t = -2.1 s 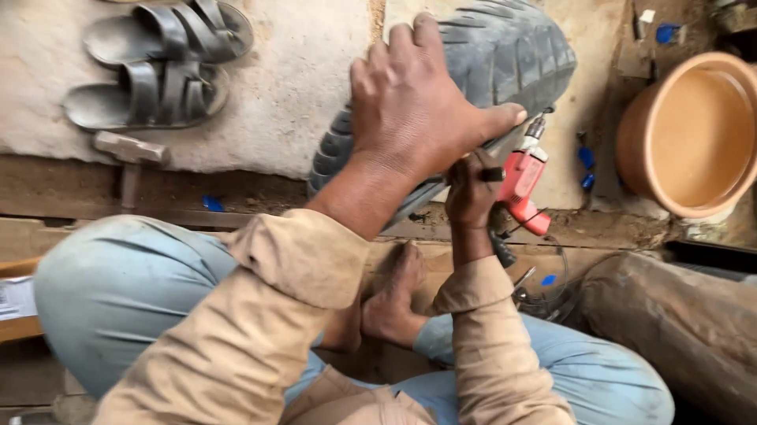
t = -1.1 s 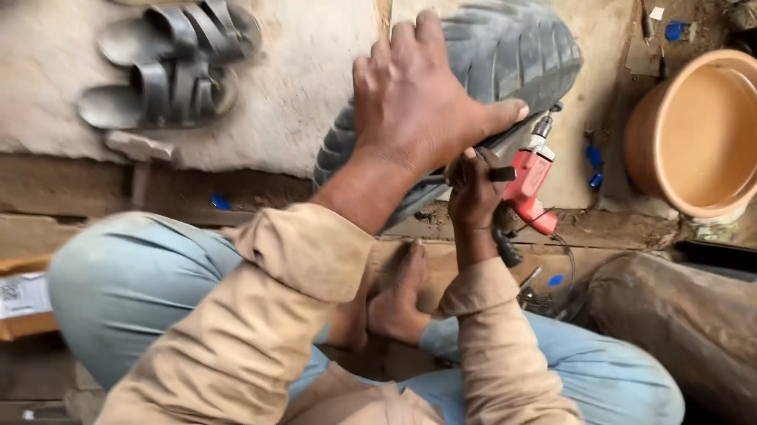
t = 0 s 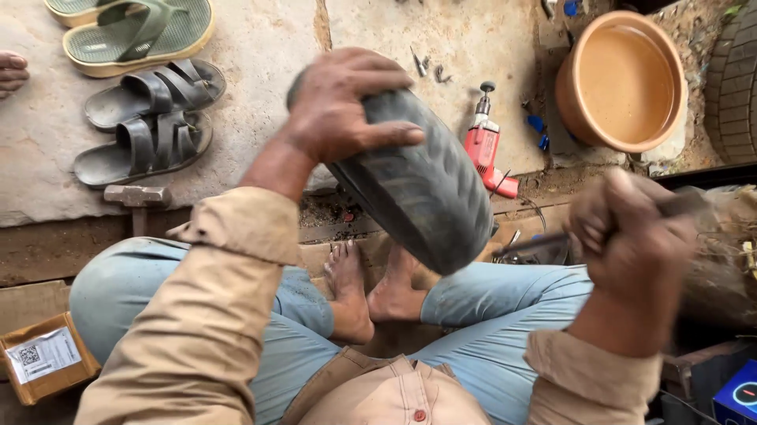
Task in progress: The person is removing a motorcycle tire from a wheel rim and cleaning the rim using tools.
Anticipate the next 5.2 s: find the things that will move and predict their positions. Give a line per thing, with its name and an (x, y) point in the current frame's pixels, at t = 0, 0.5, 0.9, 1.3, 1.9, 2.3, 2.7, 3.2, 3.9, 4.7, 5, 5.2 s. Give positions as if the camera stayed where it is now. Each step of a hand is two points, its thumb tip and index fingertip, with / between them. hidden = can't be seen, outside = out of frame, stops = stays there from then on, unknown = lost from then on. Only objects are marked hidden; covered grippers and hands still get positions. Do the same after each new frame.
black motorcycle tire: (400, 171) (397, 151) (355, 124) (348, 107) (342, 102) (345, 110) (348, 120) (347, 117) (345, 111) (338, 105) (337, 100) (334, 99)
long dark metal tire lever: (597, 228) (471, 218) (422, 170) hidden hidden hidden hidden hidden hidden hidden hidden hidden
left hand: (422, 137)/(404, 80) (449, 114)/(392, 66) (395, 107)/(314, 46) (394, 78)/(320, 20) (396, 84)/(323, 28) (403, 97)/(330, 36) (416, 111)/(341, 47) (418, 115)/(351, 47) (400, 109)/(335, 40) (400, 92)/(332, 24) (401, 89)/(335, 26) (403, 92)/(339, 30)
right hand: (621, 184)/(615, 233) (457, 165)/(441, 183) (428, 155)/(425, 177) (381, 144)/(374, 143) (393, 96)/(349, 94) (389, 97)/(346, 96) (407, 126)/(370, 124) (413, 143)/(379, 139) (407, 155)/(372, 151) (409, 163)/(376, 159) stops

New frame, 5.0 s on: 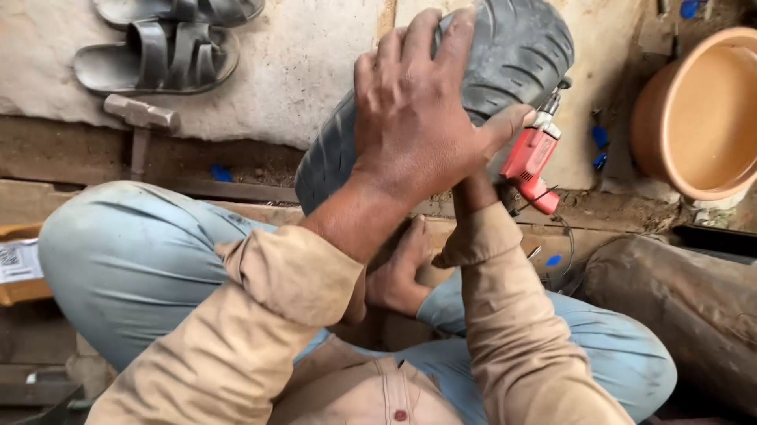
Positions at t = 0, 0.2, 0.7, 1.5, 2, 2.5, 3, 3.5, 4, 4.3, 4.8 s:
black motorcycle tire: (438, 106) (434, 104) (436, 116) (464, 118) (456, 115) (460, 109) (448, 97) (458, 86) (452, 77) (463, 85) (509, 101)
left hand: (522, 115)/(466, 14) (522, 117)/(470, 21) (497, 154)/(467, 13) (510, 173)/(518, 37) (531, 163)/(532, 27) (518, 159)/(526, 22) (527, 141)/(527, 7) (522, 142)/(516, 8) (522, 115)/outside (523, 118)/outside (561, 135)/(564, 12)
right hand: (471, 173)/(434, 158) (472, 174)/(435, 158) (488, 178)/(451, 162) (489, 177)/(455, 160) (474, 178)/(441, 163) (481, 179)/(447, 164) (483, 184)/(450, 169) (486, 181)/(453, 167) (460, 105)/(427, 94) (501, 95)/(467, 78) (480, 92)/(471, 72)

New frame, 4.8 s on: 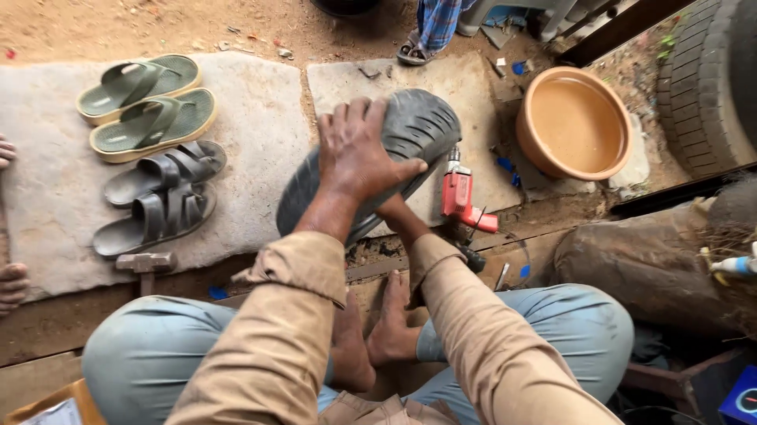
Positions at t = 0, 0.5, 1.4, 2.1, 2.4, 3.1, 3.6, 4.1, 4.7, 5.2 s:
black motorcycle tire: (373, 163) (368, 168) (358, 162) (351, 162) (357, 151) (332, 154) (374, 162) (367, 174) (366, 165) (365, 158)
long dark metal tire lever: hidden hidden hidden (367, 197) (359, 193) (366, 189) (461, 218) (546, 292) stops
red-handled paintbrush: hidden hidden hidden hidden hidden hidden hidden (474, 308) (474, 308) (461, 330)
left hand: (417, 172)/(379, 102) (406, 177)/(372, 110) (402, 178)/(362, 105) (375, 156)/(341, 92) (362, 129)/(328, 70) (311, 136)/(300, 74) (400, 188)/(385, 109) (400, 190)/(325, 114) (364, 181)/(318, 109) (363, 177)/(299, 114)
right hand: (379, 162)/(369, 151) (350, 191)/(350, 168) (383, 169)/(362, 166) (355, 191)/(354, 188) (354, 156)/(348, 162) (353, 180)/(355, 192) (497, 190)/(494, 216) (492, 283)/(500, 287) (482, 303)/(486, 314) (471, 307)/(476, 309)

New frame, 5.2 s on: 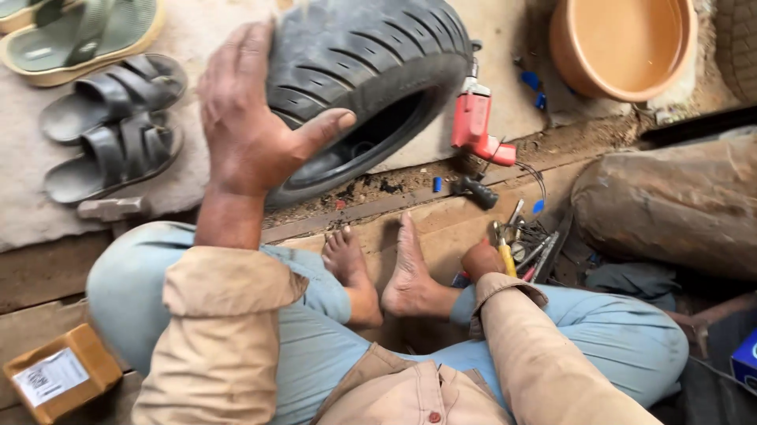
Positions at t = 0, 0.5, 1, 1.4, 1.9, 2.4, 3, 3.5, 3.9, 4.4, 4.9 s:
black motorcycle tire: (349, 94) (356, 127) (364, 125) (383, 111) (400, 102) (374, 95) (371, 101) (378, 89) (369, 95) (374, 98) (379, 67)
red-handled paintbrush: (462, 277) (454, 204) (346, 177) hidden hidden hidden hidden hidden hidden (357, 158) hidden
left hand: (347, 120)/(259, 32) (296, 95)/(254, 41) (295, 96)/(260, 52) (330, 105)/(290, 51) (367, 171)/(284, 43) (339, 167)/(267, 68) (323, 193)/(249, 96) (341, 177)/(258, 84) (341, 181)/(248, 92) (382, 125)/(283, 43) (429, 55)/outside
right hand: (473, 251)/(479, 253) (482, 184)/(468, 171) (362, 171)/(348, 165) (339, 149)/(336, 136) (367, 149)/(367, 133) (343, 186)/(345, 183) (340, 175)/(336, 148) (341, 161)/(342, 154) (339, 166)/(341, 162) (343, 165)/(349, 165) (397, 101)/(394, 77)

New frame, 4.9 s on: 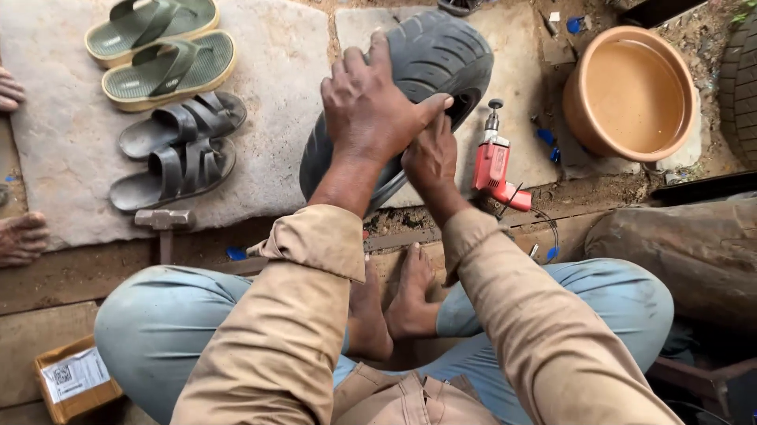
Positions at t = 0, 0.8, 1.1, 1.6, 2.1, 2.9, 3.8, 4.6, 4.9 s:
black motorcycle tire: (400, 109) (393, 126) (405, 137) (404, 148) (396, 178) (398, 157) (410, 160) (406, 137) (399, 132)
red-handled paintbrush: hidden hidden (472, 176) (422, 201) (520, 223) (503, 183) (511, 200) hidden hidden
left hand: (445, 101)/(373, 36) (432, 155)/(359, 80) (445, 186)/(396, 94) (408, 166)/(369, 92) (272, 148)/(279, 173) (342, 213)/(290, 122) (357, 211)/(308, 121) (383, 197)/(310, 128) (377, 191)/(301, 126)
right hand: (414, 136)/(413, 115) (404, 166)/(405, 155) (404, 175)/(404, 167) (415, 212)/(417, 200) (523, 161)/(504, 195) (476, 196)/(508, 136) (507, 185)/(498, 197) (371, 173)/(380, 162) (396, 162)/(397, 152)

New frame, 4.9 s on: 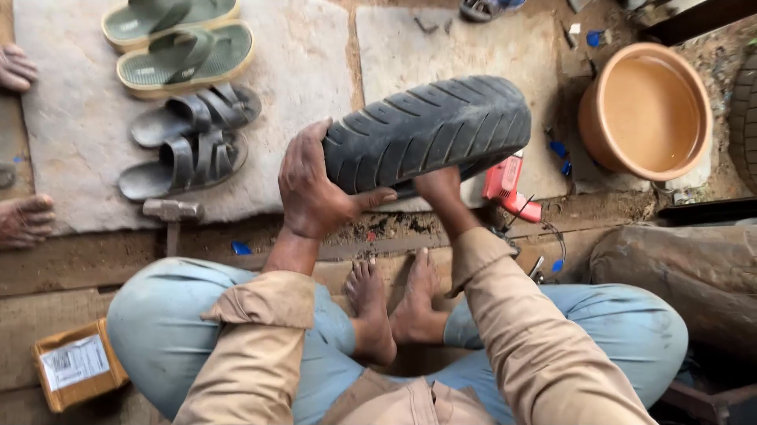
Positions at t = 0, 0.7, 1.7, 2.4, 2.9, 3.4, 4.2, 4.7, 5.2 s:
black motorcycle tire: (423, 138) (432, 153) (409, 168) (412, 189) (415, 186) (417, 167) (410, 114) (416, 150) (428, 174)
red-handled paintbrush: hidden (489, 260) (470, 269) stops
small silver wrench: (444, 195) (444, 195) (402, 189) (379, 204) (385, 205) (381, 205) (374, 174) (440, 158) (481, 188)
left hand: (397, 195)/(326, 125) (398, 204)/(337, 125) (430, 183)/(378, 95) (395, 200)/(379, 112) (413, 195)/(381, 111) (426, 174)/(400, 90) (420, 102)/(389, 11) (438, 142)/(412, 56) (439, 177)/(394, 88)
right hand: (408, 166)/(410, 157) (481, 240)/(490, 255) (402, 199)/(401, 187) (422, 239)/(425, 224) (391, 241)/(391, 233) (384, 209)/(381, 201) (367, 178)/(371, 184) (434, 158)/(422, 160) (467, 198)/(466, 196)

